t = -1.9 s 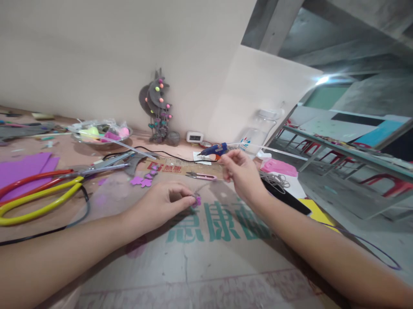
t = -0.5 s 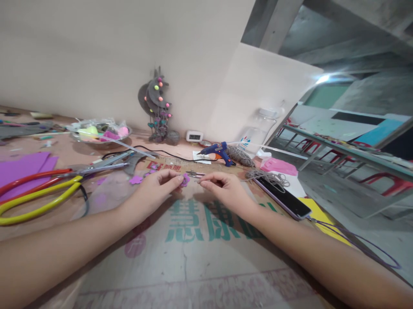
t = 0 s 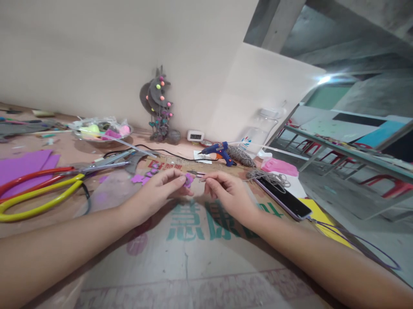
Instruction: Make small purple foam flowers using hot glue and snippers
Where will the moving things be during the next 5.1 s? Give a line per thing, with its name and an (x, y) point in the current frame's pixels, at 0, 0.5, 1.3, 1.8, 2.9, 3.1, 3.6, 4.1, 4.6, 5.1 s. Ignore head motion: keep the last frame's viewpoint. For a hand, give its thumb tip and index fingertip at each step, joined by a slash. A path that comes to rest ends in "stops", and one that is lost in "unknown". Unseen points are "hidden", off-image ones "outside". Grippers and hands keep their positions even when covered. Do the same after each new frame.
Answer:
small purple foam flower with twine: (188, 180) (184, 180) (188, 183) (192, 186) (196, 194) (196, 198) (196, 196) (195, 191) stops
left hand: (189, 178)/(189, 182) (185, 175)/(182, 183) (189, 179)/(188, 186) (193, 186)/(189, 193) (195, 199)/(196, 201) (196, 198)/(195, 205) (195, 196)/(194, 203) (193, 191)/(194, 198) stops
right hand: (209, 179)/(202, 182) (204, 181)/(200, 188) (201, 186)/(198, 191) (212, 173)/(205, 173) (207, 193)/(200, 191) (206, 194)/(199, 193) (204, 187)/(198, 185) (198, 188)/(193, 187) (197, 187)/(195, 189) (197, 187)/(198, 189)

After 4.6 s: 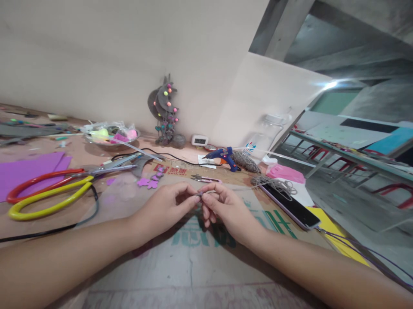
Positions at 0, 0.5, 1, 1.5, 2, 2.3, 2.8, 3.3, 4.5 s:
small purple foam flower with twine: (200, 197) (199, 197) (199, 198) (196, 200) (198, 194) (199, 193) (199, 192) (201, 205) (201, 204)
small pink-handled thread snippers: (206, 179) (206, 179) (206, 179) (206, 179) (206, 179) (206, 179) (206, 179) (206, 179) (217, 203)
left hand: (199, 198)/(200, 205) (201, 196)/(199, 204) (200, 197)/(203, 200) (196, 196)/(196, 202) (195, 186)/(201, 188) (190, 178)/(192, 184) (198, 192)/(194, 201) (197, 204)/(197, 207) (198, 204)/(198, 206)
right hand: (202, 193)/(200, 194) (202, 193)/(203, 195) (200, 194)/(203, 197) (199, 198)/(199, 201) (202, 193)/(203, 199) (204, 192)/(204, 197) (213, 186)/(210, 176) (213, 181)/(210, 175) (226, 208)/(215, 198)

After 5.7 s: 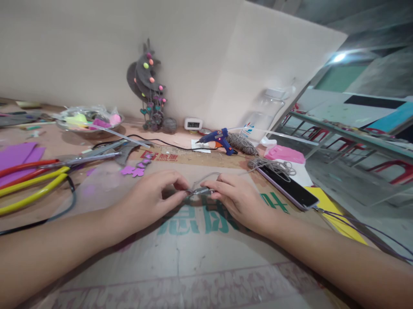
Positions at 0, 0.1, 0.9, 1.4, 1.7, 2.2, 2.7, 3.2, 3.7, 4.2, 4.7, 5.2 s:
right hand: (212, 193)/(203, 187) (212, 193)/(203, 187) (213, 192)/(205, 180) (212, 195)/(204, 182) (212, 196)/(204, 182) (214, 191)/(206, 180) (214, 191)/(206, 180) (213, 192)/(205, 180) (212, 194)/(204, 182) (215, 190)/(206, 178) (212, 193)/(204, 180) (211, 195)/(204, 184)

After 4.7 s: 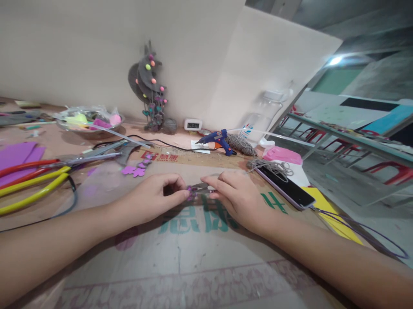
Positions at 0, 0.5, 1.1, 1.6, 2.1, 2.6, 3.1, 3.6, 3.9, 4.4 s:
small purple foam flower with twine: (190, 192) (191, 194) (191, 193) (191, 190) (188, 183) (187, 182) (188, 181) stops
small pink-handled thread snippers: (206, 188) (206, 188) (209, 187) (215, 165) (199, 162) (199, 162) (199, 162) (201, 162) (204, 160) (214, 163)
left hand: (189, 192)/(183, 199) (190, 194)/(184, 201) (189, 192)/(183, 200) (190, 189)/(184, 196) (187, 182)/(182, 190) (185, 184)/(182, 192) (186, 181)/(181, 189) (182, 180)/(180, 186) stops
right hand: (213, 193)/(205, 180) (211, 195)/(204, 183) (214, 191)/(206, 181) (222, 173)/(213, 158) (203, 173)/(203, 168) (193, 186)/(193, 185) (210, 165)/(209, 174) (206, 164)/(202, 156) (207, 165)/(202, 160) (219, 166)/(206, 153)

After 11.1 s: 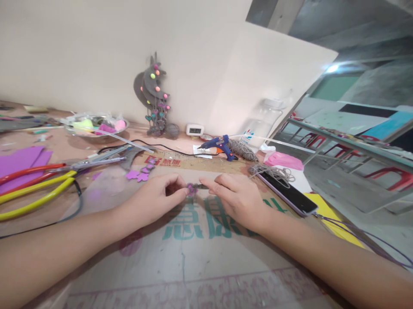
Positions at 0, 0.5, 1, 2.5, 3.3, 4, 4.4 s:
small pink-handled thread snippers: (205, 186) (199, 170) stops
left hand: (188, 189)/(184, 197) (189, 188)/(185, 195) (189, 182)/(187, 191) (189, 183)/(189, 188) (192, 186)/(195, 190) (190, 189)/(190, 197) (191, 188)/(186, 195)
right hand: (216, 193)/(202, 181) (211, 171)/(201, 157) (193, 191)/(191, 189) (206, 185)/(205, 177) (198, 190)/(197, 194) (198, 186)/(197, 193) (230, 154)/(232, 150)

